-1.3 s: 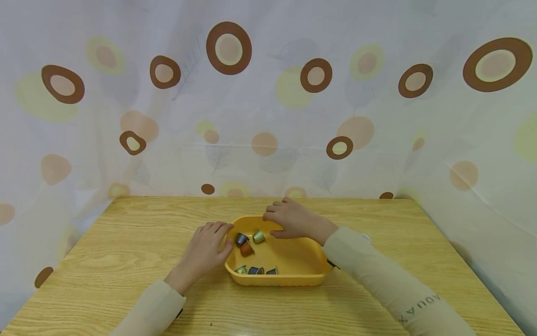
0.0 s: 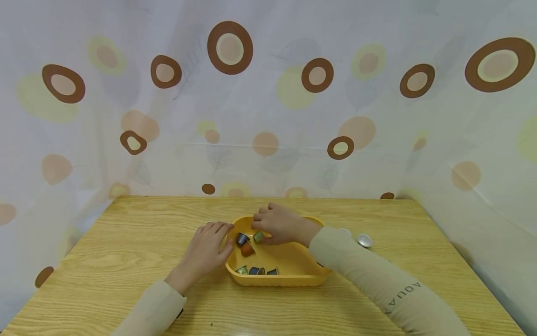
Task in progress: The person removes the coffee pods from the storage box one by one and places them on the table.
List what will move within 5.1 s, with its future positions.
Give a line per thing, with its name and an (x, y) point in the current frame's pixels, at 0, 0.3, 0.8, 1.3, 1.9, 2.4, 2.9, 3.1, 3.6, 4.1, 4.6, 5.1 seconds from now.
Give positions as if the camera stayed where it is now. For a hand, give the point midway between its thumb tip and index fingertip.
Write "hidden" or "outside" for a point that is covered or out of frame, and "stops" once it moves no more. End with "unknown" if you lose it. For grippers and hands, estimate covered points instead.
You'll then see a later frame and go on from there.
green coffee pod: (259, 237) (259, 237) (259, 238) (259, 240) (258, 241) (259, 242) (260, 242) (261, 242) (265, 242) (266, 242) (270, 238) (278, 234)
right hand: (265, 233) (266, 234) (267, 236) (269, 238) (266, 239) (265, 240) (266, 240) (267, 240) (270, 241) (274, 240) (277, 237) (285, 233)

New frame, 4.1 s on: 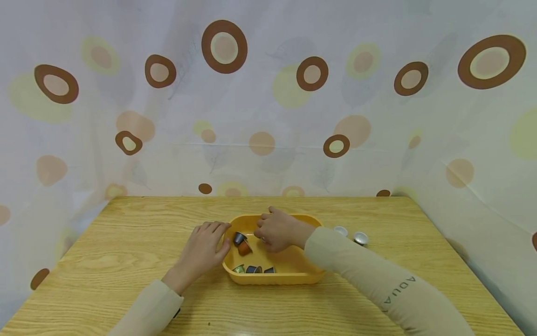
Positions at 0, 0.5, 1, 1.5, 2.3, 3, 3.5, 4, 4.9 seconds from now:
green coffee pod: (263, 241) (267, 237) (274, 232) (286, 230) (307, 220) (331, 220) (338, 229) (339, 238) (340, 247)
right hand: (271, 239) (273, 235) (281, 232) (291, 230) (306, 219) (328, 219) (333, 227) (333, 236) (337, 247)

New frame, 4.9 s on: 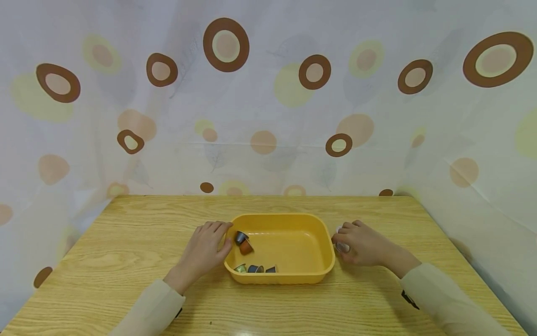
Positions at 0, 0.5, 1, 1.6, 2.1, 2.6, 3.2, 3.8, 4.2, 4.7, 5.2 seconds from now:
right hand: (339, 247) (339, 248) (340, 248) (339, 244) (337, 237) (335, 226) (322, 225) (306, 235) (297, 244) (287, 254) (280, 257)

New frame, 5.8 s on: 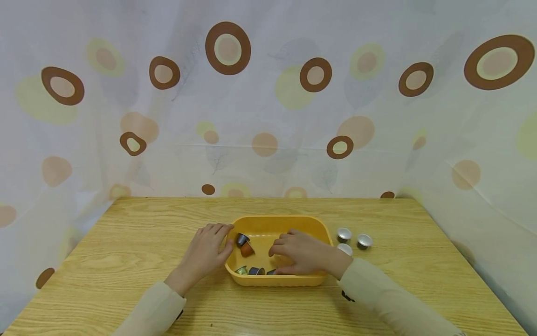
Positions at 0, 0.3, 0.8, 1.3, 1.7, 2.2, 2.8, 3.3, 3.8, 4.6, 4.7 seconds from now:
dark gray coffee pod: (272, 273) (272, 272) (273, 271) (272, 270) (273, 271) (275, 270) (279, 267) (282, 264) (288, 258) (302, 244) (305, 242)
right hand: (278, 262) (278, 262) (278, 264) (278, 267) (278, 267) (280, 267) (284, 265) (287, 263) (291, 257) (303, 243) (305, 242)

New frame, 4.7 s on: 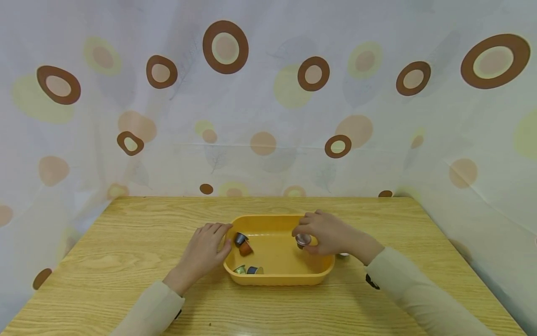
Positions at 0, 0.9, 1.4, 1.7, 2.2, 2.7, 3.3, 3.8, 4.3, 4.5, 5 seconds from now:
dark gray coffee pod: (303, 241) (325, 230) (339, 233) (347, 237) (356, 244) (359, 250) (359, 253) stops
right hand: (304, 241) (325, 229) (339, 232) (346, 236) (355, 242) (358, 247) stops

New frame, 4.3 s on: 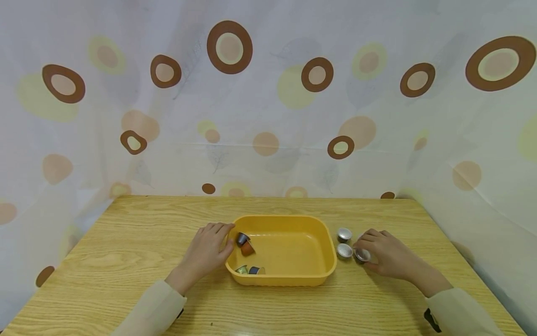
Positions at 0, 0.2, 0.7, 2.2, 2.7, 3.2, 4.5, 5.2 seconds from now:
right hand: (361, 254) (361, 254) (361, 250) (314, 235) (300, 243) (288, 250) (262, 262) (260, 265)

